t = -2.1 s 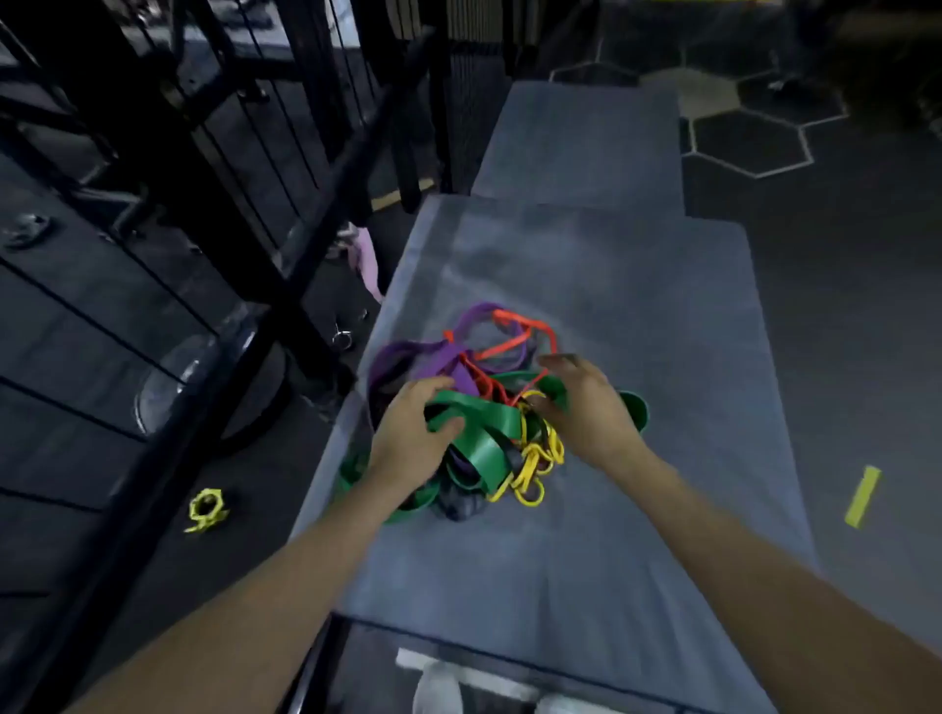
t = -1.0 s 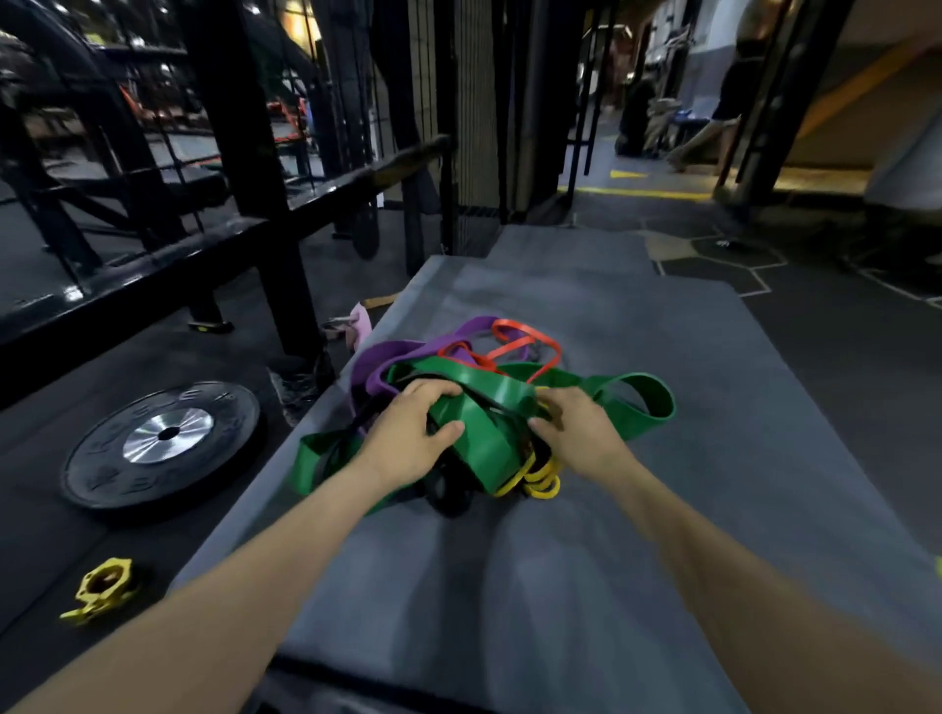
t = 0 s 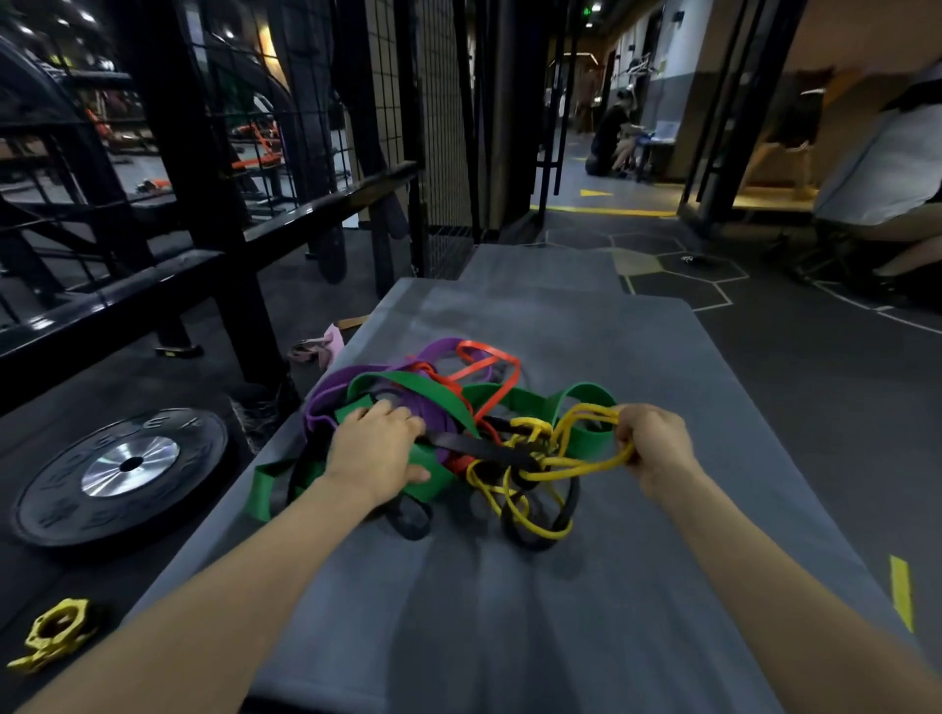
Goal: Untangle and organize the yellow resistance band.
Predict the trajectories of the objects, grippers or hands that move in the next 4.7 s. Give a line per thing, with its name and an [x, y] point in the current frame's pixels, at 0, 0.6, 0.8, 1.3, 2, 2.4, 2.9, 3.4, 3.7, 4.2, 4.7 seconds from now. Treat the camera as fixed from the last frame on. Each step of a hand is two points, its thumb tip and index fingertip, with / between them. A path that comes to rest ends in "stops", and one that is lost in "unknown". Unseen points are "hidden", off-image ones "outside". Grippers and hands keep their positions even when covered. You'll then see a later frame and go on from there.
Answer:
yellow resistance band: [552, 456] [612, 433] [617, 455] [591, 516] [521, 570] [499, 578] [522, 592] [552, 448] [558, 441] [558, 443] [523, 432]
black resistance band: [493, 464] [586, 469] [551, 487] [542, 519] [502, 505] [456, 541] [541, 556] [527, 543] [569, 564] [541, 696] [541, 696]
green resistance band: [412, 434] [423, 511] stops
left hand: [434, 467]/[426, 420] [547, 475]/[531, 448] [510, 439]/[468, 467] [491, 462]/[463, 490] [446, 444]/[435, 441] [374, 567]/[383, 543] [515, 512]/[512, 450] [464, 524]/[430, 503] [540, 507]/[503, 437] [472, 403]/[490, 430] [411, 373]/[433, 389]
right hand: [620, 434]/[612, 428] [692, 356]/[667, 372] [710, 382]/[687, 401] [672, 469]/[679, 494] [561, 490]/[542, 482] [514, 500]/[471, 452] [510, 486]/[512, 482] [659, 378]/[654, 393] [661, 377]/[650, 390] [665, 415]/[659, 436] [645, 504]/[661, 521]

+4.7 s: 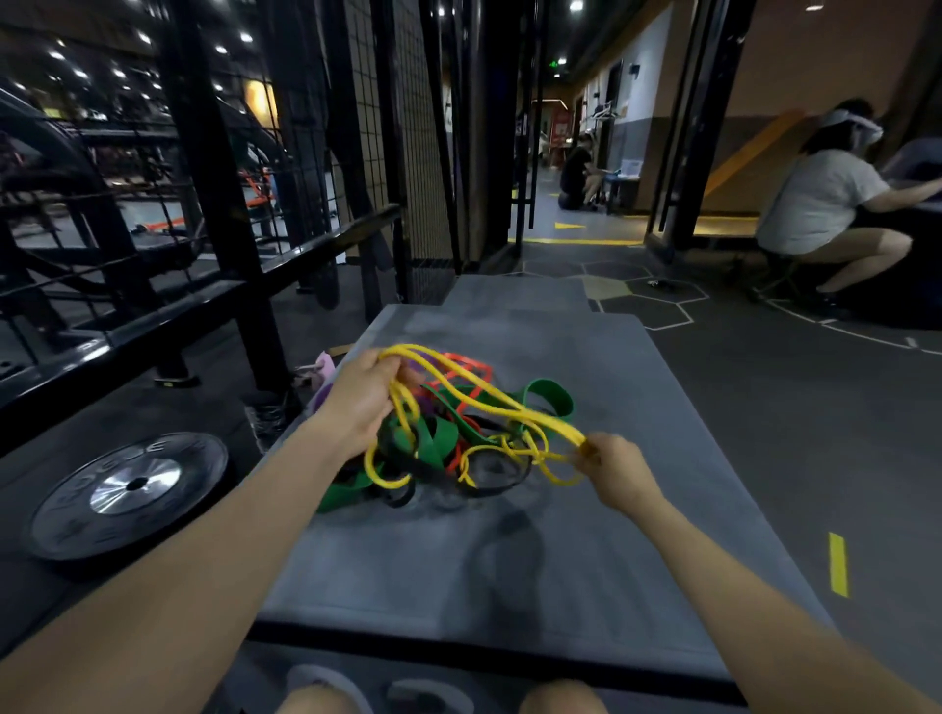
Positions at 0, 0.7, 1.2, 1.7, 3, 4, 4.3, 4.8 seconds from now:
yellow resistance band: [486, 412] [464, 351] [464, 399] [507, 382] [534, 369] [357, 391] [417, 377] [456, 369]
black resistance band: [464, 483] [464, 483] [464, 483] [469, 473] [500, 409] [396, 531] stops
left hand: [396, 358]/[411, 367] [393, 319]/[400, 329] [427, 319]/[437, 323] [464, 433]/[485, 422] [466, 423]/[452, 398] [318, 340]/[333, 368] [350, 338]/[367, 358] [392, 347]/[398, 362]
right hand: [576, 456]/[588, 468] [528, 316]/[526, 333] [456, 406]/[463, 408] [529, 371]/[530, 385] [554, 307]/[558, 328] [432, 449]/[441, 437] [537, 348]/[537, 360] [612, 340]/[611, 355]

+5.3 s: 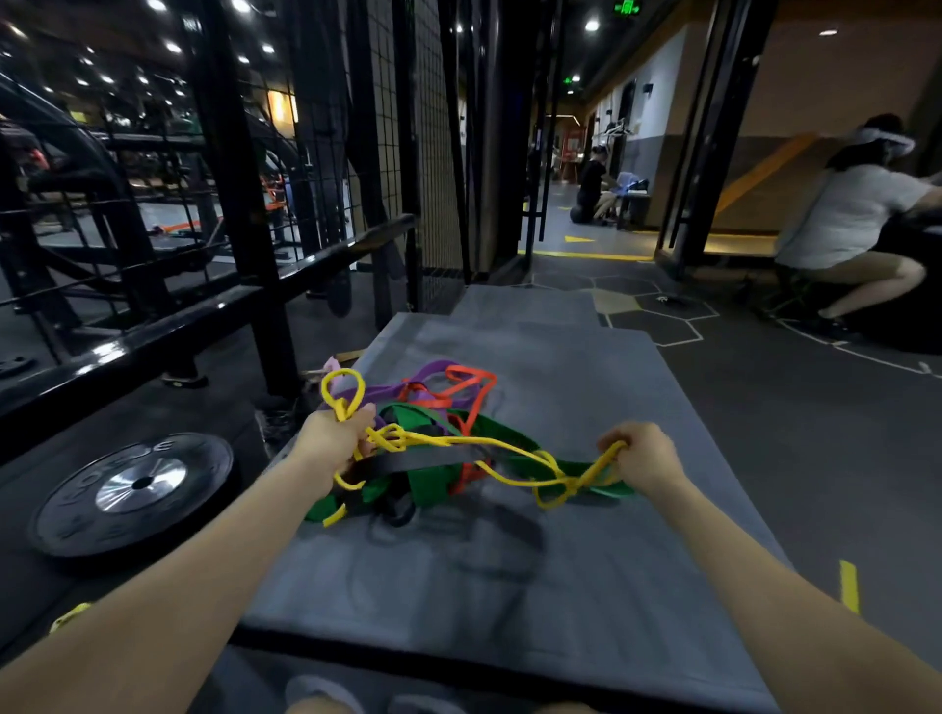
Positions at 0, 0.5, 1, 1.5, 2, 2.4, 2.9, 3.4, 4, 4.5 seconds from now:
yellow resistance band: [449, 445] [429, 485] [419, 509] [452, 516] [424, 529] [438, 557] [463, 531] [593, 457] [613, 487] [624, 456]
black resistance band: [412, 462] [412, 462] [412, 462] [412, 462] [412, 462] [412, 462] [412, 462] [508, 527] [520, 531] [530, 485]
left hand: [372, 407]/[369, 433] [389, 463]/[390, 482] [371, 534]/[365, 491] [328, 527]/[338, 504] [325, 556]/[334, 522] [346, 553]/[355, 521] [389, 539]/[394, 516] [482, 533]/[463, 467] [522, 525]/[479, 527] [539, 464]/[541, 483]
right hand: [628, 454]/[600, 448] [523, 540]/[527, 528] [490, 548]/[485, 519] [565, 511]/[573, 492] [457, 520]/[474, 495] [442, 567]/[462, 554] [486, 500]/[494, 490] [627, 422]/[638, 427] [655, 469]/[661, 468] [686, 458]/[694, 439]

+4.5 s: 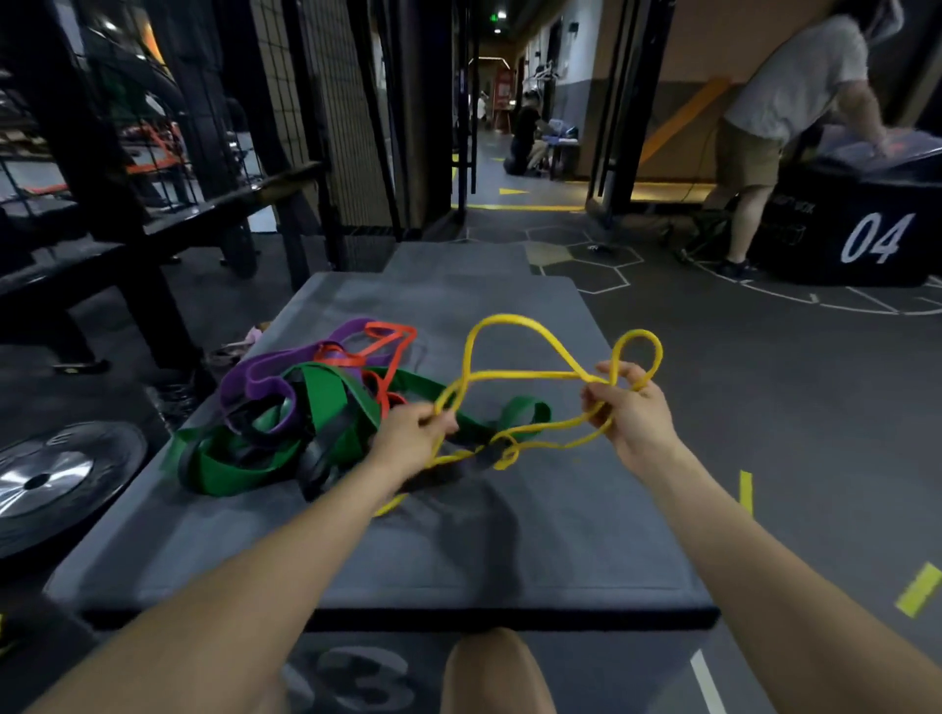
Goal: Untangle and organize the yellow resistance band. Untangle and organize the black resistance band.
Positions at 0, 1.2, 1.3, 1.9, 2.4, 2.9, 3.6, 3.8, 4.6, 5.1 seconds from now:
yellow resistance band: [530, 395] [525, 397] [525, 400] [411, 409] [389, 435] [377, 457] [442, 447] [442, 447] [394, 392] [435, 394]
black resistance band: [442, 433] [475, 364] [466, 340] [302, 228] [303, 301] [366, 335] [495, 461] [494, 462] [434, 476] [434, 476]
green resistance band: [324, 427] [324, 427] [324, 427] [324, 427] [324, 427] [324, 427] [325, 442] [318, 457] [281, 336] [305, 336]
left hand: [449, 411]/[452, 430] [448, 392]/[442, 391] [417, 337]/[417, 363] [272, 153]/[285, 186] [266, 225]/[268, 239] [345, 285]/[366, 270] [362, 456]/[368, 412] [354, 438]/[361, 407] [278, 236]/[271, 234] [267, 227]/[266, 225]
right hand: [586, 390]/[592, 372] [558, 245]/[548, 251] [565, 260]/[554, 265] [416, 253]/[417, 260] [399, 286]/[390, 309] [351, 370]/[361, 373] [499, 455]/[527, 440] [485, 463]/[527, 438] [355, 347]/[356, 349] [415, 368]/[422, 353]

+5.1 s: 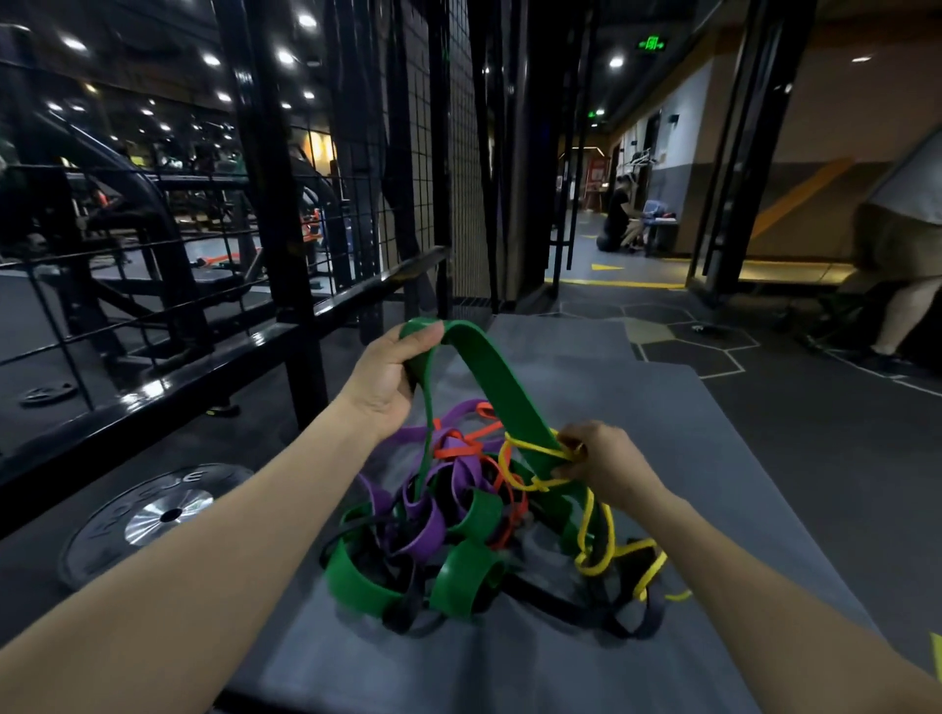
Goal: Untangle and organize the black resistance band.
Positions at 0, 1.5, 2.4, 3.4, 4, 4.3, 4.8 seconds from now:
black resistance band: [581, 607] [581, 607] [398, 574] [301, 542] [320, 504] [309, 425] [388, 412]
green resistance band: [471, 442] [469, 540] [479, 563] [458, 530] [466, 522] [489, 500] [490, 508]
left hand: [441, 329]/[444, 329] [417, 489]/[395, 476] [379, 509]/[359, 508] [312, 542]/[303, 552] [364, 512]/[361, 502] [332, 419]/[328, 413] [417, 409]/[413, 381]
right hand: [555, 472]/[562, 456] [518, 491]/[507, 444] [436, 483]/[437, 455] [362, 590]/[377, 543] [452, 473]/[451, 463] [513, 423]/[485, 413] [457, 459]/[445, 452]

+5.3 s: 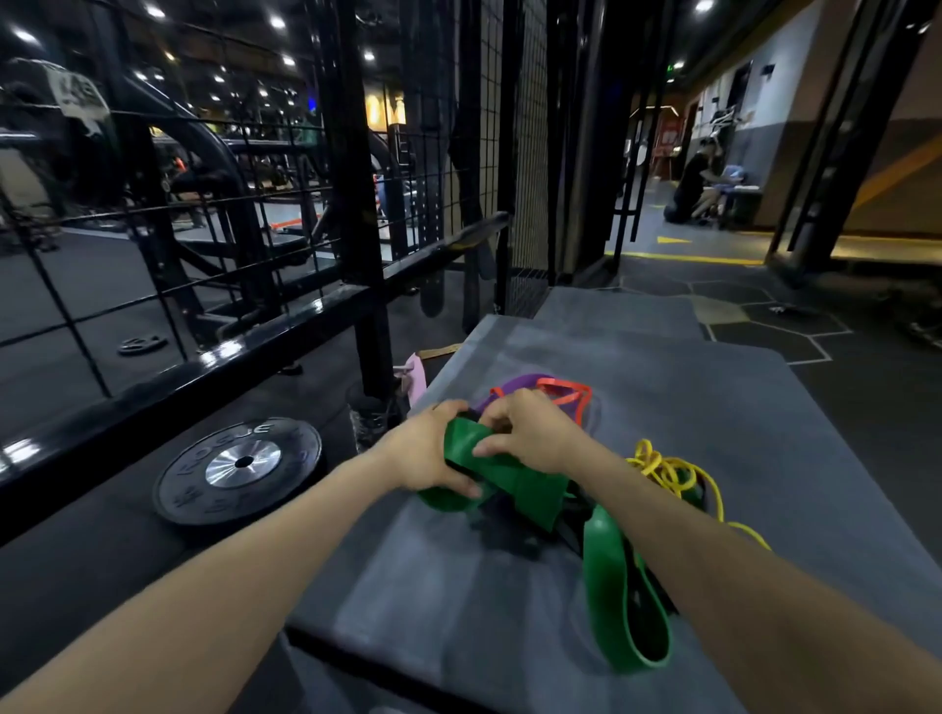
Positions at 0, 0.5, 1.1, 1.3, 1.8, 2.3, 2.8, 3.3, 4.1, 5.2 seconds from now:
black resistance band: [523, 530] [419, 475] [419, 475] [434, 464] [385, 447] [585, 418] [812, 455] [776, 483] [784, 399] [365, 472]
green resistance band: [530, 493] [525, 537] [521, 550] stops
purple resistance band: [512, 390] [512, 390] [475, 435] [436, 434] [424, 430] [459, 428] [477, 449] stops
left hand: [480, 491]/[470, 406] [373, 545]/[400, 470] [442, 472]/[442, 482] [350, 448]/[360, 457] [342, 438]/[352, 443] [399, 446]/[371, 419] [515, 429]/[511, 435] [605, 327]/[613, 331] [619, 449]/[606, 455] [392, 444]/[403, 439]
right hand: [473, 450]/[486, 444] [532, 480]/[529, 469] [497, 511]/[507, 504] [474, 488]/[468, 481] [440, 474]/[438, 463] [633, 357]/[629, 352] [780, 370]/[773, 393] [584, 393]/[594, 406] [695, 342]/[683, 374] [475, 538]/[462, 476]

